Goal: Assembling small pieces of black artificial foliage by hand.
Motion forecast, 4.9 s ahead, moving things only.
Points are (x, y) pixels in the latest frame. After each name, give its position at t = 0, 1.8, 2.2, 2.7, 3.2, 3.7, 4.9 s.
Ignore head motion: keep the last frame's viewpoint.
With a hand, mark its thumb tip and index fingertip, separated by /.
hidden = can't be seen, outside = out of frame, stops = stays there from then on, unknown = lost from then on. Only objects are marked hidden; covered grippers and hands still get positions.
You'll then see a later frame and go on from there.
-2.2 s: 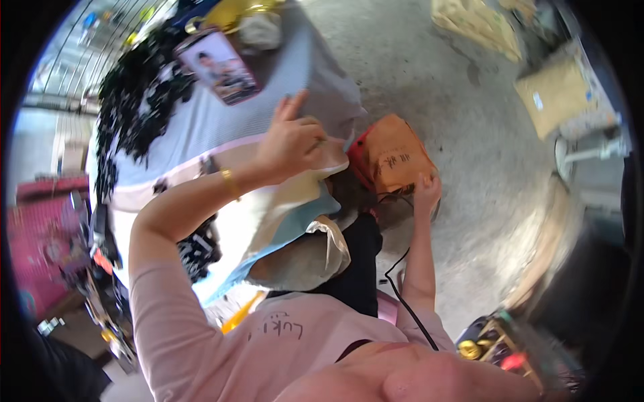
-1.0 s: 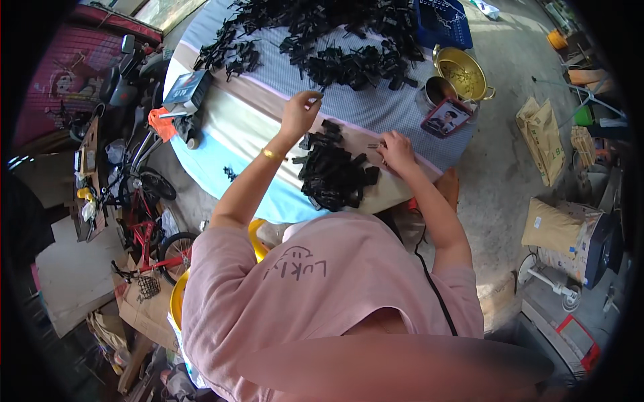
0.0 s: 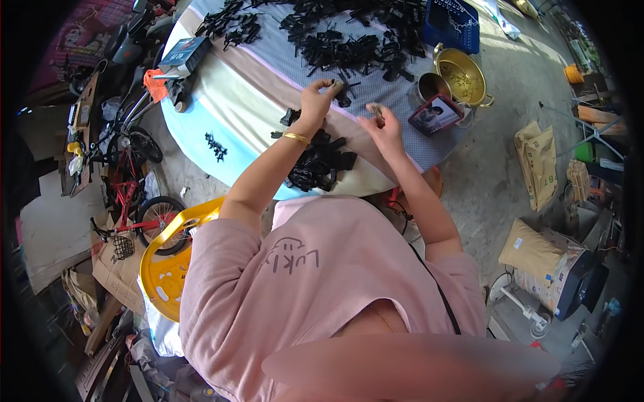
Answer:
small trimming knife: (378, 120) (343, 132) (347, 144) (335, 144) (333, 145) (321, 144) (322, 146)
black plastic foliage piece: (331, 89) (329, 133) (325, 132) (325, 138) (322, 140) (309, 133) (308, 142)
left hand: (339, 85)/(335, 89) (327, 141)/(329, 129) (326, 140)/(328, 128) (328, 147)/(328, 133) (325, 147)/(324, 139) (301, 122)/(316, 118) (315, 150)/(313, 138)
right hand: (361, 118)/(367, 109) (348, 129)/(344, 129) (350, 134)/(342, 134) (337, 145)/(334, 144) (332, 147)/(330, 150) (329, 147)/(333, 140) (323, 150)/(319, 151)

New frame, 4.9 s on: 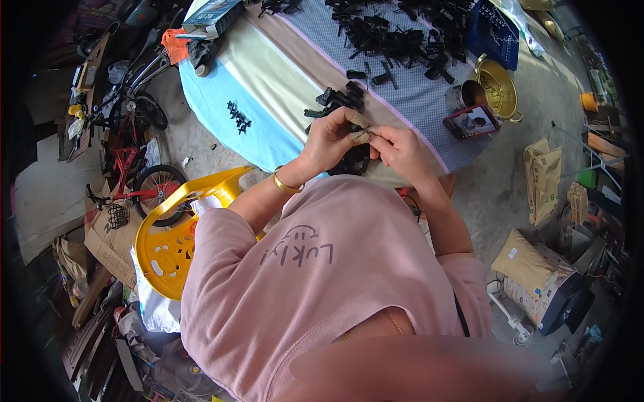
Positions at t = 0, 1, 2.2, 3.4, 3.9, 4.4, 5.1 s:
small trimming knife: (369, 134) (377, 140) (374, 123) (366, 126) (376, 120) stops
black plastic foliage piece: (381, 77) (365, 102) (355, 105) (352, 118) hidden hidden hidden
black plastic foliage piece: (356, 74) (356, 74) (356, 74) (356, 74) (355, 68) (369, 106) (360, 113)
left hand: (364, 137)/(364, 124) (370, 120)/(370, 87) (347, 93)/(363, 92) (360, 125)/(358, 115) (356, 76)/(357, 67) (368, 109)/(373, 105) (365, 128)/(365, 102)
right hand: (371, 138)/(365, 138) (366, 111)/(369, 118) (372, 125)/(376, 116) (366, 127)/(362, 132) (378, 123)/(373, 130) (376, 123)/(380, 114) (372, 120)/(374, 122)

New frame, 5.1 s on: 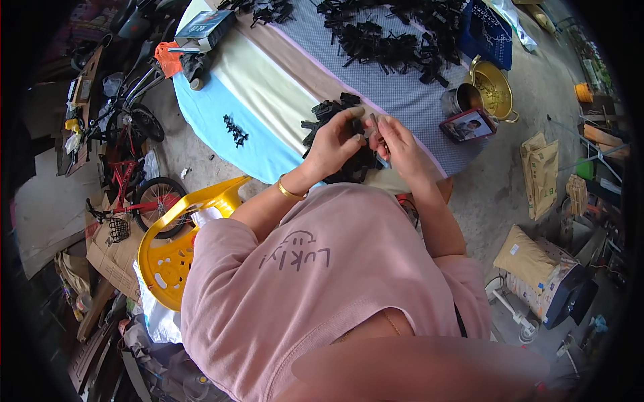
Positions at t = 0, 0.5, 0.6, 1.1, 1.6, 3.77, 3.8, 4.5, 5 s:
small trimming knife: (377, 129) (374, 132) (370, 131) (367, 139) (380, 120) (366, 134) (367, 132) (384, 129) (403, 116)
black plastic foliage piece: (357, 126) (360, 129) (357, 127) (355, 131) (352, 111) (354, 119) (354, 116) hidden hidden
black plastic foliage piece: hidden hidden hidden hidden hidden hidden hidden (350, 42) (374, 86)
left hand: (363, 140)/(362, 113) (364, 142)/(369, 118) (362, 139)/(365, 120) (361, 141)/(360, 128) (344, 103)/(356, 98) (350, 132)/(350, 123) (349, 131)/(350, 123) (358, 61)/(365, 44) (377, 85)/(376, 79)
right hand: (370, 132)/(371, 133) (372, 136)/(369, 139) (372, 138)/(367, 138) (369, 141)/(361, 137) (368, 127)/(372, 123) (369, 138)/(371, 143) (371, 139)/(372, 144) (384, 133)/(382, 132) (390, 118)/(395, 110)

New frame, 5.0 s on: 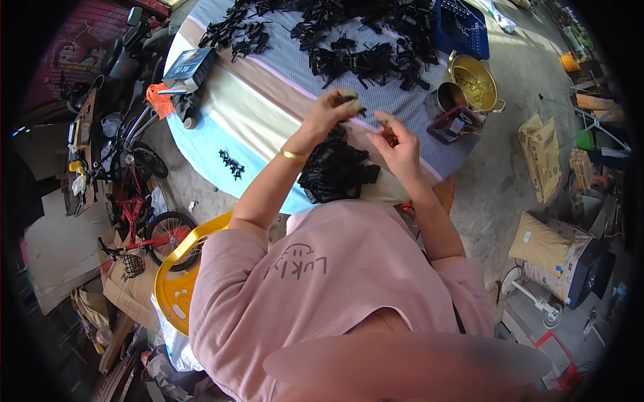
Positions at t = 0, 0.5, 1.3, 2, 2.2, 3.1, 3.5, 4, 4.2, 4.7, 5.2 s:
small trimming knife: (383, 129) (380, 143) (364, 149) (362, 153) (373, 146) (358, 156) (360, 149) (364, 152) (378, 150) (377, 141) (364, 145)
black plastic foliage piece: (353, 104) (361, 136) (350, 142) (346, 142) (357, 148) (345, 151) (343, 154) hidden hidden hidden hidden
black plastic foliage piece: hidden (342, 110) (342, 110) (342, 110) (342, 110) (342, 110) (342, 110) (350, 100) (350, 101) (357, 132) (349, 139)
left hand: (355, 103)/(354, 96) (364, 147)/(357, 120) (355, 149)/(352, 134) (339, 134)/(350, 128) (354, 155)/(360, 135) (351, 158)/(349, 145) (342, 160)/(344, 148) (346, 114)/(351, 113) (354, 109)/(357, 100) (359, 139)/(360, 122) (358, 148)/(357, 131)
right hand: (371, 133)/(375, 124) (365, 137)/(367, 140) (363, 148)/(363, 157) (363, 155)/(365, 144) (358, 156)/(363, 146) (359, 154)/(353, 153) (361, 149)/(360, 153) (368, 152)/(365, 151) (370, 150)/(370, 143) (367, 140)/(370, 136) (370, 144)/(366, 149)

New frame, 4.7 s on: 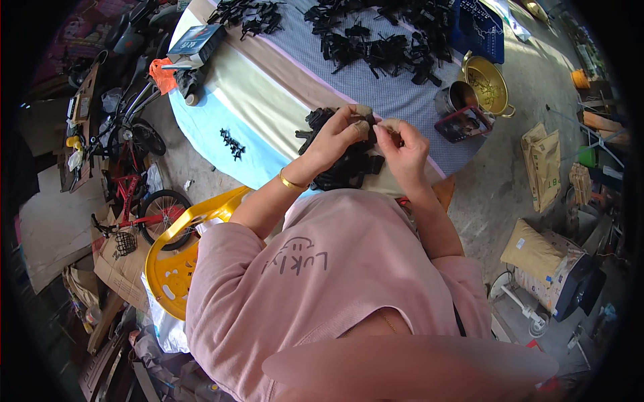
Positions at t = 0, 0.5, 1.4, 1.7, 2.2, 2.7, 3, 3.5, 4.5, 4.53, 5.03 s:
small trimming knife: (387, 132) (373, 135) (392, 144) (392, 142) (381, 140) (372, 141) (370, 143) (368, 137) (390, 112) (388, 111) (377, 145)
black plastic foliage piece: (369, 121) (360, 126) (377, 151) (375, 148) (367, 139) (362, 134) (360, 137) (354, 122) hidden hidden hidden
black plastic foliage piece: hidden hidden hidden hidden hidden hidden hidden hidden (360, 93) (361, 93) (359, 120)
left hand: (368, 127)/(370, 111) (367, 137)/(368, 119) (367, 170)/(376, 122) (365, 161)/(373, 141) (364, 151)/(359, 143) (364, 144)/(364, 128) (362, 146)/(363, 133) (346, 129)/(350, 109) (349, 106)/(346, 102) (351, 109)/(348, 106) (365, 139)/(358, 97)
right hand: (377, 129)/(380, 126) (379, 134)/(374, 139) (379, 144)/(380, 137) (383, 144)/(381, 137) (387, 139)/(380, 139) (375, 144)/(372, 144) (372, 144)/(371, 154) (372, 139)/(374, 147) (376, 114)/(380, 105) (373, 111)/(376, 102) (364, 126)/(366, 129)

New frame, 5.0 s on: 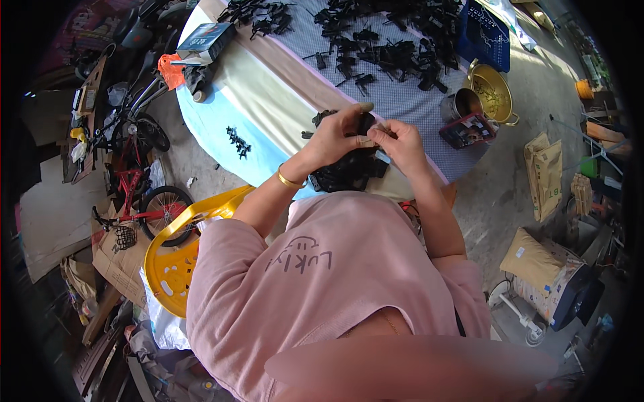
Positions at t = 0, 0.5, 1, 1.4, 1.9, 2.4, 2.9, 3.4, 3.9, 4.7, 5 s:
small trimming knife: (382, 149) (373, 134) (381, 157) (375, 143) (386, 139) (374, 140) (374, 141) (375, 144) (397, 122) (383, 135) (377, 136)
black plastic foliage piece: (365, 124) (367, 124) (367, 134) (365, 122) (371, 140) (362, 134) (358, 144) hidden hidden hidden hidden
black plastic foliage piece: (364, 80) (364, 80) (364, 80) (364, 80) (364, 80) (364, 80) (364, 80) (362, 73) (387, 117) (373, 125) (371, 125)
left hand: (370, 142)/(366, 100) (366, 135)/(367, 122) (368, 139)/(367, 129) (357, 118)/(370, 109) (373, 156)/(378, 124) (367, 145)/(368, 126) (360, 150)/(365, 136) (366, 83)/(371, 72) (381, 126)/(385, 114) (374, 137)/(372, 123) (371, 134)/(371, 120)
right hand: (371, 129)/(372, 133) (378, 135)/(373, 139) (379, 141)/(376, 155) (378, 141)/(382, 133) (370, 148)/(378, 141) (378, 139)/(370, 142) (374, 143)/(373, 150) (373, 149)/(375, 138) (383, 125)/(390, 118) (381, 136)/(380, 146) (375, 137)/(372, 144)

